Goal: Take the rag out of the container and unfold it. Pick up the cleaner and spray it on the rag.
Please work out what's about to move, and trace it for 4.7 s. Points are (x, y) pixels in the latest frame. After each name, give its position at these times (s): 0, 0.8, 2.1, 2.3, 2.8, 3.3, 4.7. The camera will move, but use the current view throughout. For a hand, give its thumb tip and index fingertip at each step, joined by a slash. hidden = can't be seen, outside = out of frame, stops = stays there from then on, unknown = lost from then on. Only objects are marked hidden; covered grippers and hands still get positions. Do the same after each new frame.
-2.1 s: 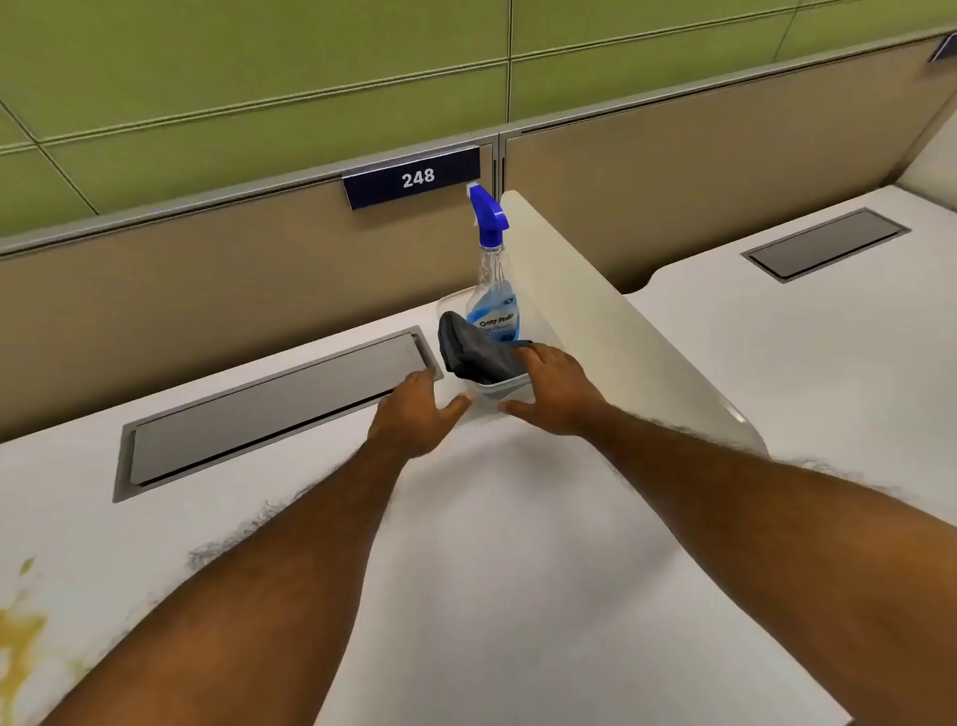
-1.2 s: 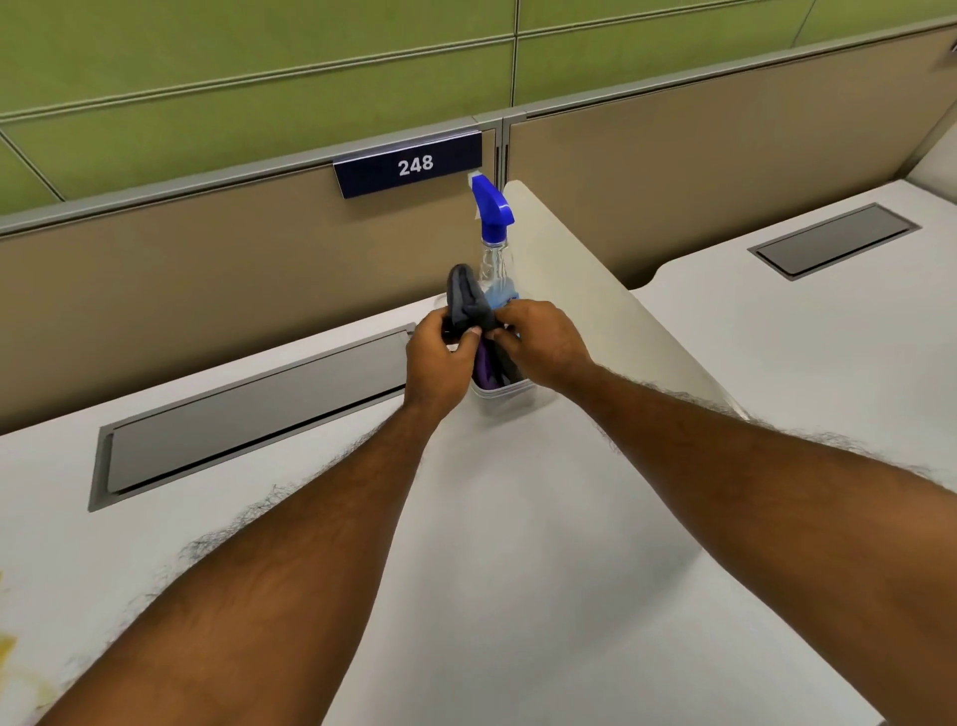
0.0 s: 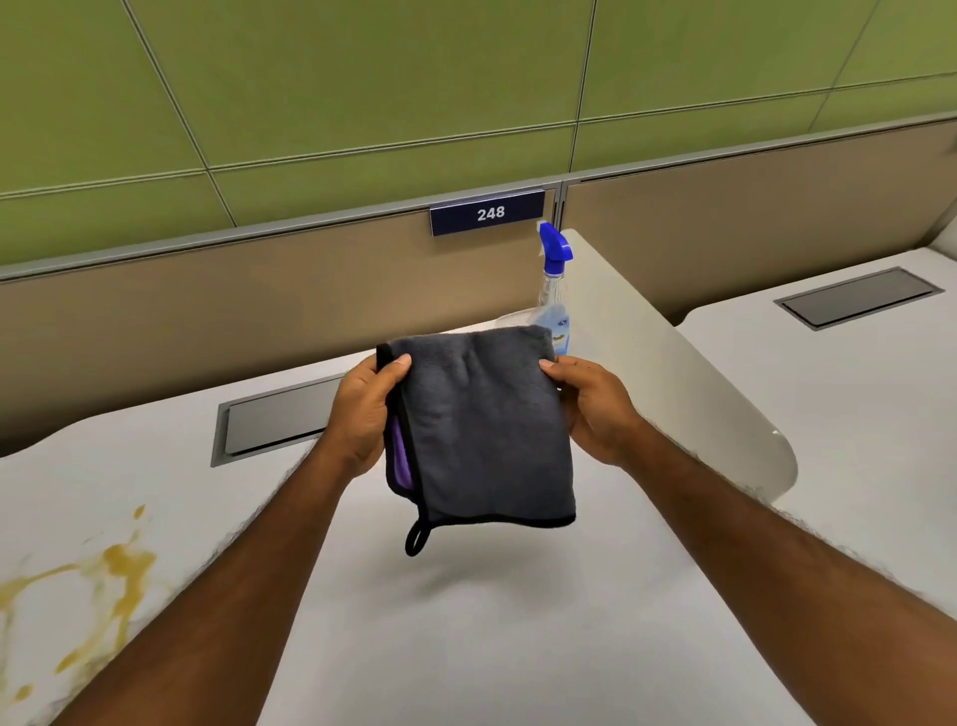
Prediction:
dark grey microfiber rag: (481, 430) (457, 424) (401, 348) (398, 361) (411, 379) (410, 386) (424, 400)
blue cleaner spray bottle: (552, 304) (552, 304) (559, 274) (545, 377) (528, 519) (564, 517) (603, 430)
left hand: (407, 358)/(422, 351) (404, 368)/(418, 321) (365, 295)/(380, 233) (356, 293)/(368, 230) (358, 309)/(364, 239) (354, 313)/(363, 239) (370, 336)/(376, 269)
right hand: (543, 362)/(529, 359) (515, 402)/(499, 408) (534, 236)/(540, 212) (522, 333)/(523, 309) (473, 448)/(485, 447) (508, 449)/(523, 444) (584, 392)/(596, 365)

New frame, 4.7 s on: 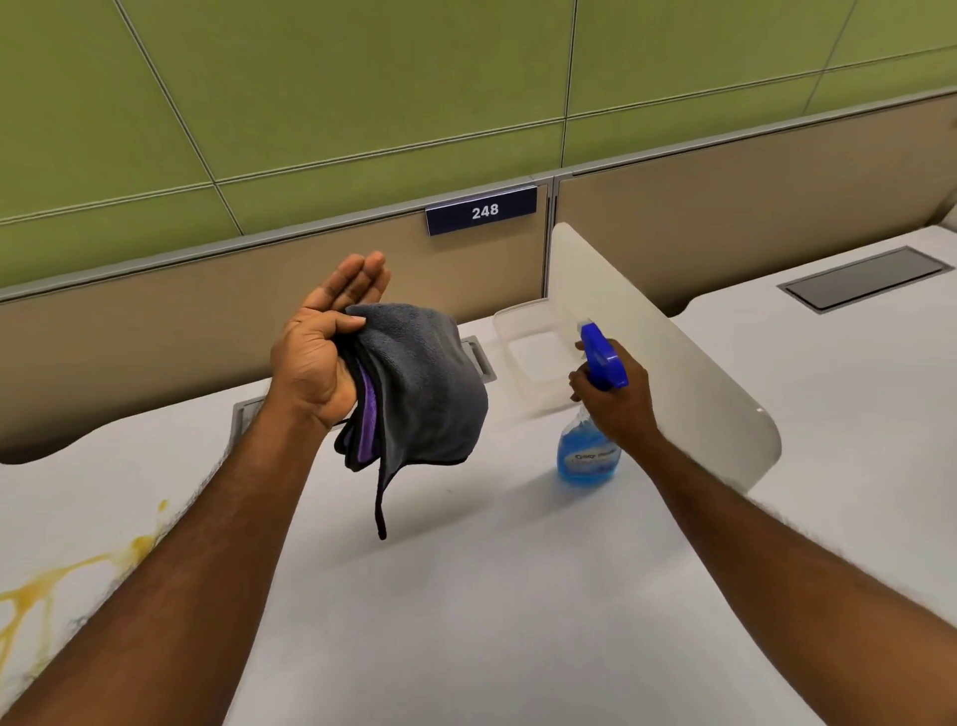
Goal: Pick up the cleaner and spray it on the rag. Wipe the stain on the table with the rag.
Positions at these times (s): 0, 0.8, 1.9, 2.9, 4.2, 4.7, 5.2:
dark grey microfiber rag: (414, 386) (409, 439) (139, 614) outside (97, 702) (130, 703) outside
left hand: (362, 329)/(366, 266) (361, 388)/(370, 323) outside/(7, 632) outside outside outside outside
right hand: (572, 377)/(583, 351) (467, 449)/(497, 414) (155, 550)/(173, 529) (116, 597)/(89, 581) outside/(100, 623) (71, 707)/(119, 644) outside/(130, 663)

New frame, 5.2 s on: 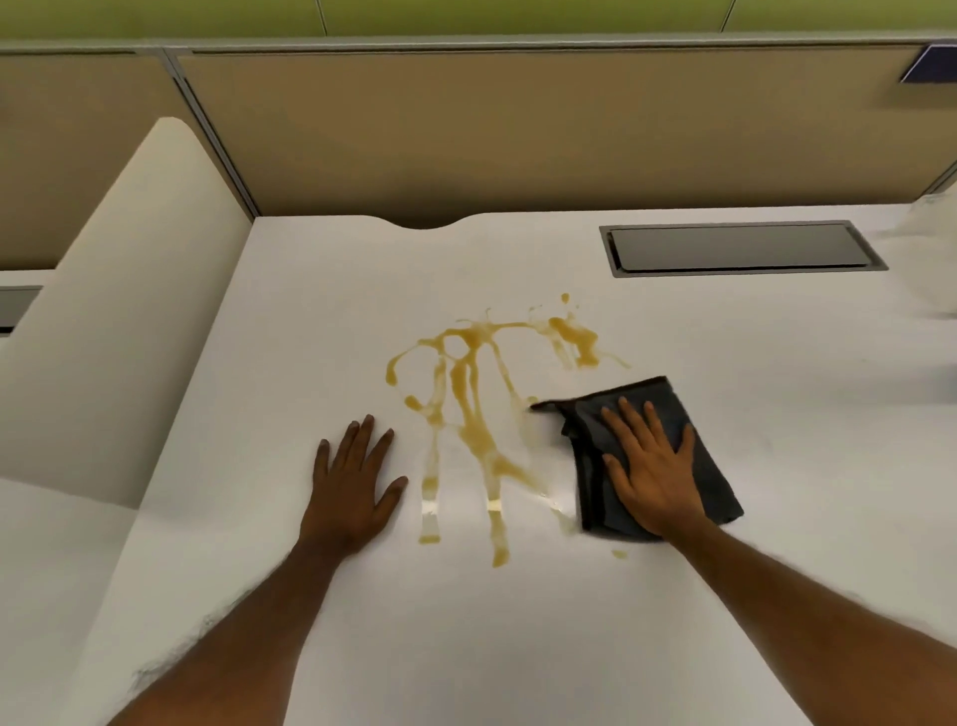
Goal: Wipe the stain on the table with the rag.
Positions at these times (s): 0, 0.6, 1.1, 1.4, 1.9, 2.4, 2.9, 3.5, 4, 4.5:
dark grey microfiber rag: (648, 460) (656, 486) (699, 503) (628, 485) (661, 458) (644, 565) (605, 517) (560, 548) (573, 480) (506, 459)
left hand: (399, 476)/(386, 433) (392, 494)/(381, 447) (389, 496)/(381, 451) (389, 495)/(381, 450) (387, 497)/(379, 451) (387, 496)/(379, 450) (387, 493)/(378, 446) (373, 493)/(363, 454) stops
right hand: (609, 453)/(610, 410) (603, 481)/(619, 430) (642, 500)/(660, 450) (566, 495)/(588, 434) (598, 447)/(634, 403) (566, 572)/(600, 501) (540, 524)/(569, 462) (491, 564)/(515, 492) (518, 487)/(541, 431) (452, 473)/(470, 417)

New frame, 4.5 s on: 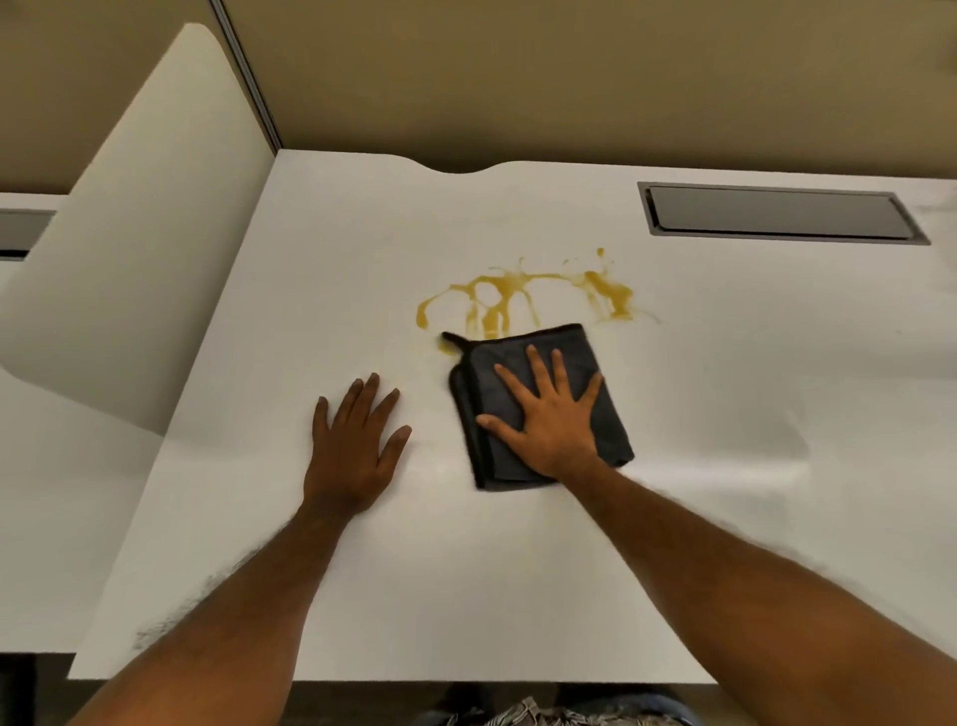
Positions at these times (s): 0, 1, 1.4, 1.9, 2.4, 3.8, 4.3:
dark grey microfiber rag: (540, 407) (498, 429) (546, 355) (504, 312) (449, 339) (654, 300) (538, 352)
left hand: (400, 428)/(392, 393) (387, 375)/(363, 344) stops
right hand: (485, 417)/(504, 364) (438, 452)/(454, 389) (494, 358)/(517, 317) (457, 313)/(481, 277) (396, 351)/(412, 306) (610, 293)/(635, 270) (489, 360)/(508, 322)

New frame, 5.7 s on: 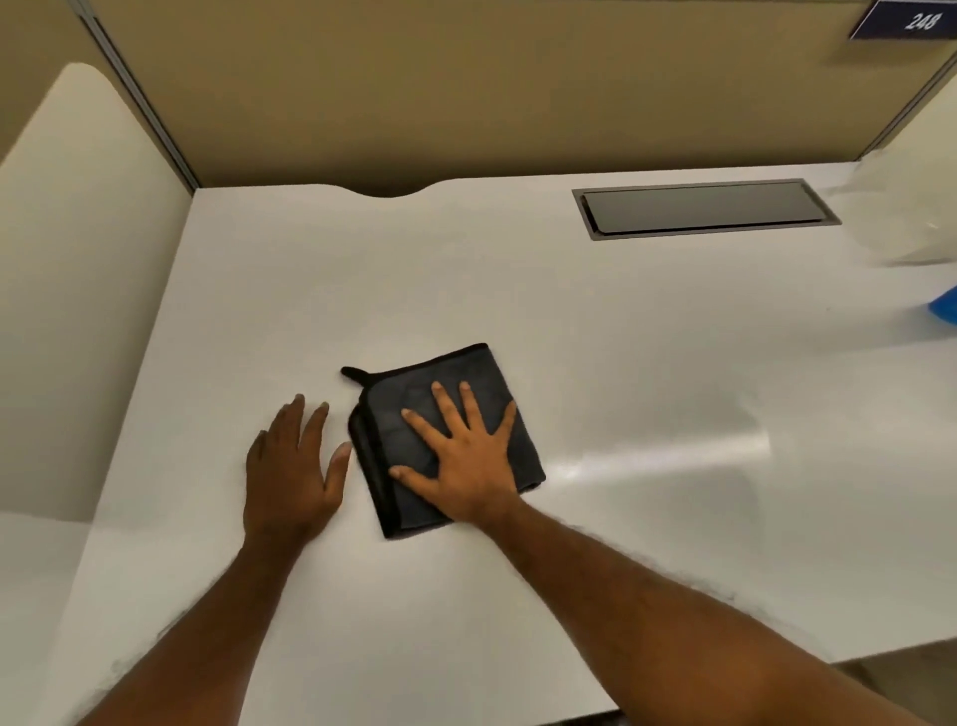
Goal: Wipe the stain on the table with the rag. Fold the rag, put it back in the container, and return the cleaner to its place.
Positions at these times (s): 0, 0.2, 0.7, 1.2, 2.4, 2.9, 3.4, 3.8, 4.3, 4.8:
dark grey microfiber rag: (446, 439) (553, 422) (589, 452) (402, 510) (712, 441) (733, 431) (722, 434) (729, 432) (803, 385) (872, 346)
left hand: (343, 444)/(321, 409) (352, 463)/(327, 422) (336, 479)/(312, 441) (343, 492)/(318, 440) (627, 432)/(587, 402) (695, 399)/(641, 397) (694, 418)/(644, 419) (688, 419)/(650, 413) (757, 375)/(756, 343) (825, 344)/(800, 319)
right hand: (398, 466)/(411, 408) (506, 438)/(524, 388) (527, 451)/(562, 408) (333, 551)/(349, 480) (668, 448)/(676, 399) (784, 397)/(790, 384) (777, 411)/(791, 408) (781, 416)/(792, 414) (869, 395)/(874, 354) (948, 354)/(949, 329)

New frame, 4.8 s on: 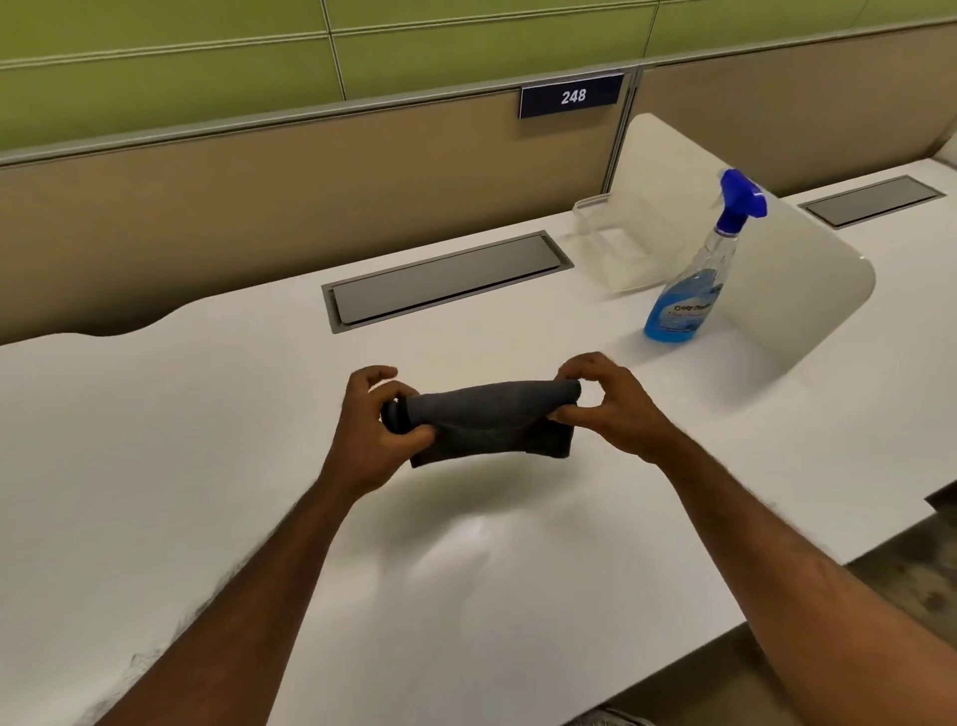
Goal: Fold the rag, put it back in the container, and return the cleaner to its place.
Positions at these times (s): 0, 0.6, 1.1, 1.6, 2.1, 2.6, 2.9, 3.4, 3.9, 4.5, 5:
dark grey microfiber rag: (486, 418) (519, 398) (588, 356) (634, 239) (663, 129) (649, 193) (637, 228) (636, 255) (622, 262) (643, 242) (643, 242)
left hand: (431, 430)/(420, 406) (474, 377)/(453, 369) (568, 336)/(543, 334) (608, 216)/(580, 215) (640, 96)/(620, 107) (630, 166)/(624, 176) (630, 201)/(608, 210) (639, 227)/(612, 232) (627, 232)/(602, 228) (622, 224)/(583, 219) (586, 293)/(548, 283)
right hand: (553, 409)/(554, 384) (557, 375)/(586, 345) (609, 337)/(635, 317) (662, 218)/(669, 201) (689, 83)/(681, 96) (672, 174)/(671, 178) (659, 210)/(665, 206) (647, 250)/(651, 244) (636, 259)/(634, 259) (667, 215)/(666, 218) (723, 277)/(717, 246)

